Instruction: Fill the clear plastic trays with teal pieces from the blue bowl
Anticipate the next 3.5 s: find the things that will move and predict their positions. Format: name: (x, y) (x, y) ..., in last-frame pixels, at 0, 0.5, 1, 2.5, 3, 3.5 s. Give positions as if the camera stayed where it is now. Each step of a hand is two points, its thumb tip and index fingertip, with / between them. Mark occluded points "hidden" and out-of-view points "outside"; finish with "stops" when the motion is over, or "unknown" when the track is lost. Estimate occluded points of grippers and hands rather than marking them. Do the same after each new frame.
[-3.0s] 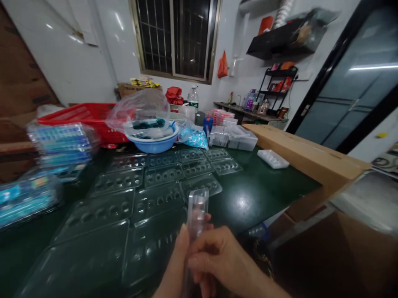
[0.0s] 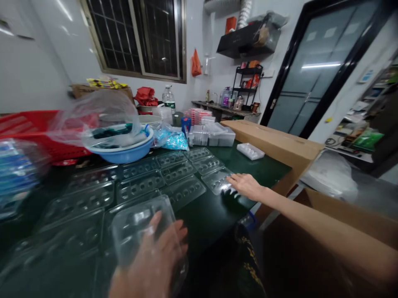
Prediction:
thin stack of clear plastic trays: (148, 244) (171, 243) (175, 244) hidden hidden (231, 229)
left hand: (131, 246)/(158, 217) (164, 223)/(169, 209) (143, 257)/(181, 217) unknown
right hand: (233, 186)/(229, 185) (183, 295)/outside outside (237, 227)/(233, 228) (206, 257)/(203, 238) (243, 250)/(248, 264)

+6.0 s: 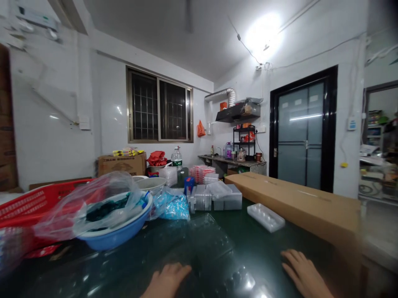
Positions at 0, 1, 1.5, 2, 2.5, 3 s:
thick stack of clear plastic trays: (220, 190) (224, 184) (232, 179) (226, 253) outside hidden
left hand: outside/(191, 268) (228, 192)/(226, 187) (233, 184)/(231, 183) (217, 240)/(221, 245) outside unknown
right hand: (285, 262)/(281, 254) (289, 257)/(282, 249) (289, 257)/(284, 251) (282, 251)/(277, 242) outside unknown

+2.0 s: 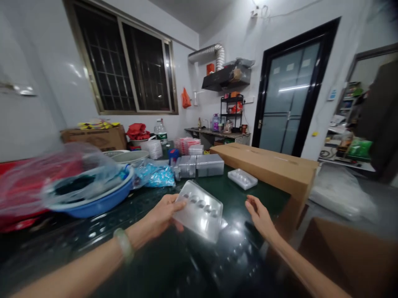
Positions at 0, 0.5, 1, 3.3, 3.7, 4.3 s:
thick stack of clear plastic trays: (199, 210) hidden hidden hidden hidden outside
left hand: (190, 201)/(194, 205) outside/(80, 292) unknown
right hand: (248, 202)/(245, 197) (142, 284)/(137, 296) unknown

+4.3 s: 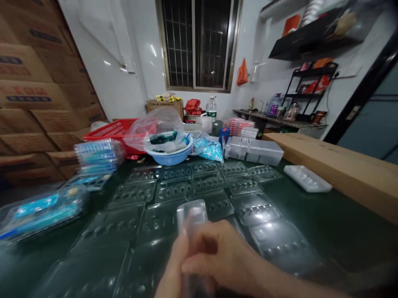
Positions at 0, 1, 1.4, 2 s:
thick stack of clear plastic trays: (193, 232) (192, 242) (190, 236) (188, 229)
clear plastic tray: hidden (229, 233) (297, 190) (282, 184)
left hand: (188, 227)/(199, 221) (196, 232)/(191, 214) unknown
right hand: (187, 266)/(194, 264) (243, 246)/(245, 253) (315, 207)/(304, 206) (269, 198)/(263, 198)

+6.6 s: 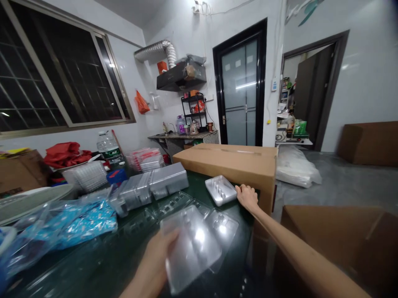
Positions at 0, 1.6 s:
thick stack of clear plastic trays: (190, 247) (220, 184)
left hand: (180, 230)/(178, 224) (230, 195)/(224, 180)

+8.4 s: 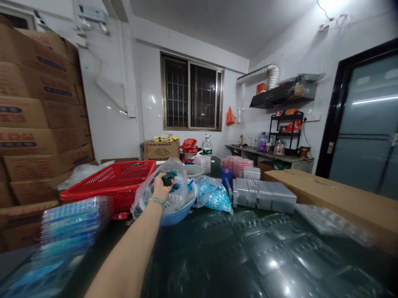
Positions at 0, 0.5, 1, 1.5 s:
handful of teal pieces: hidden hidden (163, 190) (153, 244)

